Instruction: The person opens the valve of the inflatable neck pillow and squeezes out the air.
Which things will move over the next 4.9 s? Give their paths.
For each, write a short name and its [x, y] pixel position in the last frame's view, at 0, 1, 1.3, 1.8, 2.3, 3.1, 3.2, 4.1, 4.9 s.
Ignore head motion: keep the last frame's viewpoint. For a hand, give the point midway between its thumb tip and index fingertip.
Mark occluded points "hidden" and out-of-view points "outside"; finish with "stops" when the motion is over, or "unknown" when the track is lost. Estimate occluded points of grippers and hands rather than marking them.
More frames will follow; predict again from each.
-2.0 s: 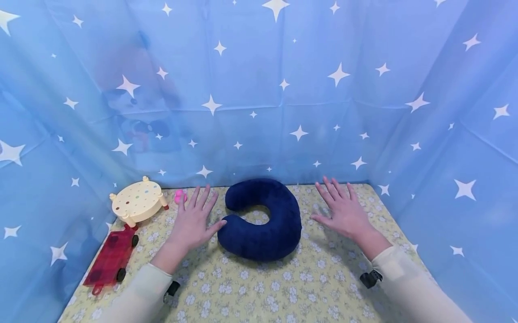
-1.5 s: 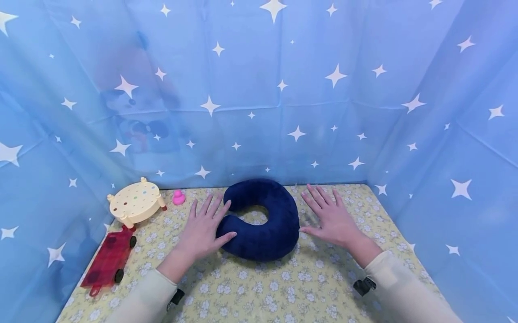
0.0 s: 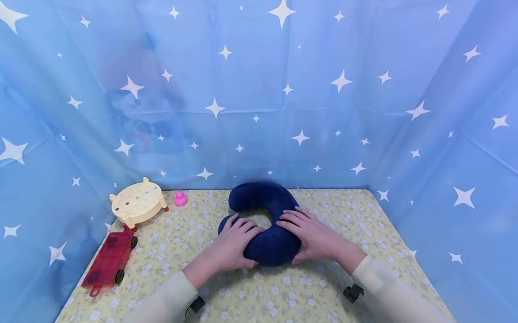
navy blue inflatable neck pillow: [278, 229] [276, 234] [275, 233] [271, 236] [264, 233] stops
right hand: [291, 244] [274, 245] [274, 246] [292, 245] [278, 244] [300, 261] [301, 263] stops

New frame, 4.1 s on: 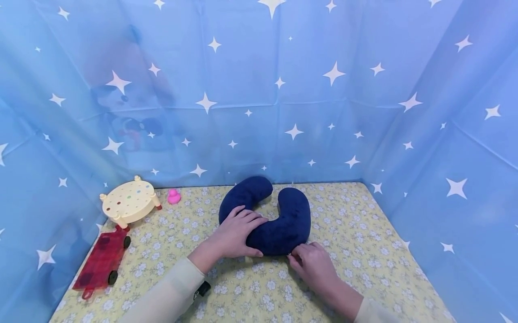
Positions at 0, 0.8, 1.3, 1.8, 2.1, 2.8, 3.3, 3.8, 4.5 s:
navy blue inflatable neck pillow: [261, 228] [261, 228] [261, 227] [263, 228] [265, 226] [269, 224] stops
left hand: [272, 238] [273, 238] [273, 237] [260, 229] [262, 230] [274, 226] [262, 227] [266, 227] [271, 224]
right hand: [297, 259] [298, 261] [285, 263] [286, 263] [290, 258] [287, 251] [286, 251] [278, 254] [276, 258]

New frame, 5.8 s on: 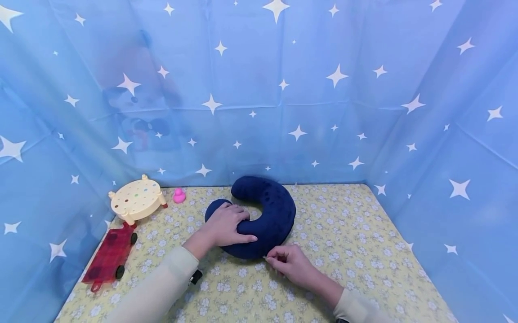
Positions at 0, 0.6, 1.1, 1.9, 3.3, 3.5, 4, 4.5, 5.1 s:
left hand: [258, 229] [258, 230] [258, 231] [262, 232] [279, 223] [278, 220] [278, 220] [283, 225] [281, 226]
right hand: [273, 262] [262, 266] [262, 266] [288, 228] [290, 218] [291, 214] [284, 206] stops

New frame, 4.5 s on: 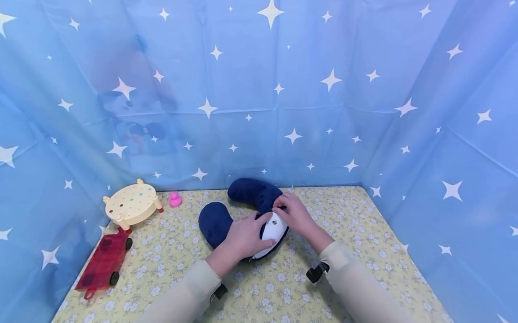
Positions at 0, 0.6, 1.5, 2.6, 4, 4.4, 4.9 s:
right hand: [280, 210] [281, 211] [280, 224] [281, 223] [284, 222] stops

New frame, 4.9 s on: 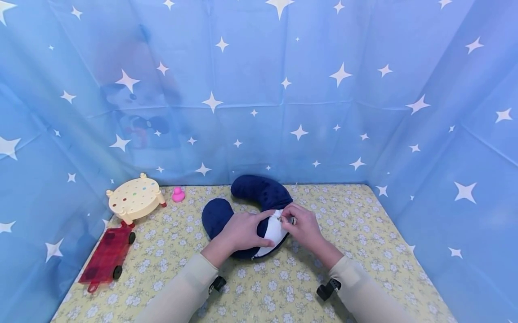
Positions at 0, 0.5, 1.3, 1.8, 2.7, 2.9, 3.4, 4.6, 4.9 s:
right hand: [290, 219] [289, 219] [290, 218] [292, 214] [284, 226] stops

